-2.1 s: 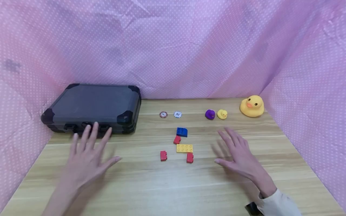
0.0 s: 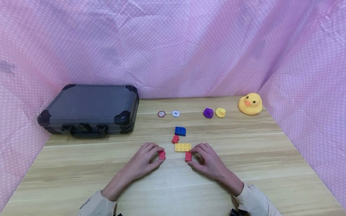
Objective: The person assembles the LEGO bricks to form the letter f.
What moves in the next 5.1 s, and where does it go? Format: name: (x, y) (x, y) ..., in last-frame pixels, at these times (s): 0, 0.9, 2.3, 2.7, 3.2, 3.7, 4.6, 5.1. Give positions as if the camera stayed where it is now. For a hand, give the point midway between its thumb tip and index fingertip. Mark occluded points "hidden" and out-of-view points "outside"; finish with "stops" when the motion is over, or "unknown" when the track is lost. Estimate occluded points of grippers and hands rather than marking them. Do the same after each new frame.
small red LEGO brick: (162, 155) (164, 154) (172, 155) stops
small red LEGO brick: (188, 157) (189, 156) (186, 155) (181, 155) (176, 155) (175, 154) stops
left hand: (163, 157) (164, 156) (171, 158) stops
right hand: (188, 159) (188, 159) (185, 158) (180, 158) (175, 157) (173, 157) (171, 157) (170, 156)

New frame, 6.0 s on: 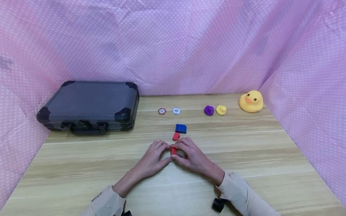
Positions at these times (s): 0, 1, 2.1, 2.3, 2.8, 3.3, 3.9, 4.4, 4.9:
long yellow LEGO brick: (181, 143) (181, 143) (181, 143) (184, 146) (184, 145) (183, 142) (177, 146) (175, 148) (175, 148)
right hand: (170, 154) (170, 155) (181, 149) (182, 148) (183, 147) (184, 146) (178, 151) (176, 153) (175, 153)

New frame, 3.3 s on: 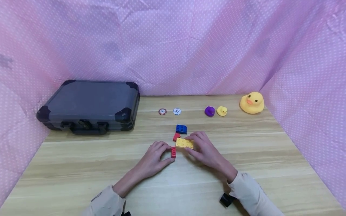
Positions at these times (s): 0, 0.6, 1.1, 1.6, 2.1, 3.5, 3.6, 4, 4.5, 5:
long yellow LEGO brick: (185, 143) (179, 148) (177, 150) stops
right hand: (185, 146) (178, 151) (177, 153) (176, 154) (175, 154) (175, 153) (175, 153) (176, 152) (183, 141) (180, 141)

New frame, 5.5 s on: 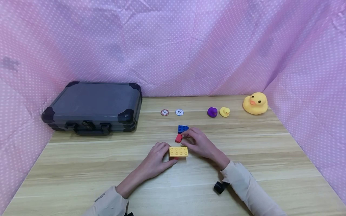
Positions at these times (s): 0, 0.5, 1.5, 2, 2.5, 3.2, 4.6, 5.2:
small red LEGO brick: (179, 139) (179, 138) (180, 138) (184, 136) (181, 142) (178, 150) stops
right hand: (180, 141) (179, 141) (179, 141) (183, 139) (181, 145) (176, 151) stops

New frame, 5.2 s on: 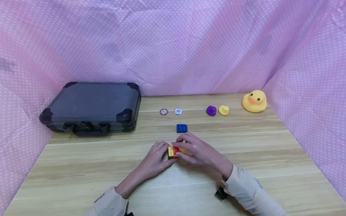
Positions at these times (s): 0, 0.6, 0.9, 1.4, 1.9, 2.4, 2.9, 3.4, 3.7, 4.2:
right hand: (174, 151) (174, 152) (173, 152) (173, 153) (173, 153) (179, 142) (184, 131) stops

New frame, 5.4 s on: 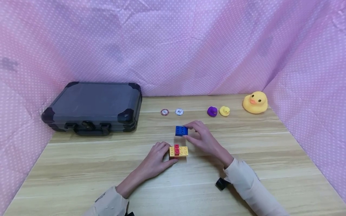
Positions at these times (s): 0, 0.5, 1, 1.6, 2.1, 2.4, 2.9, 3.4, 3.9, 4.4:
blue LEGO brick: (182, 131) (182, 137) (181, 145) stops
right hand: (183, 133) (184, 139) (183, 147) stops

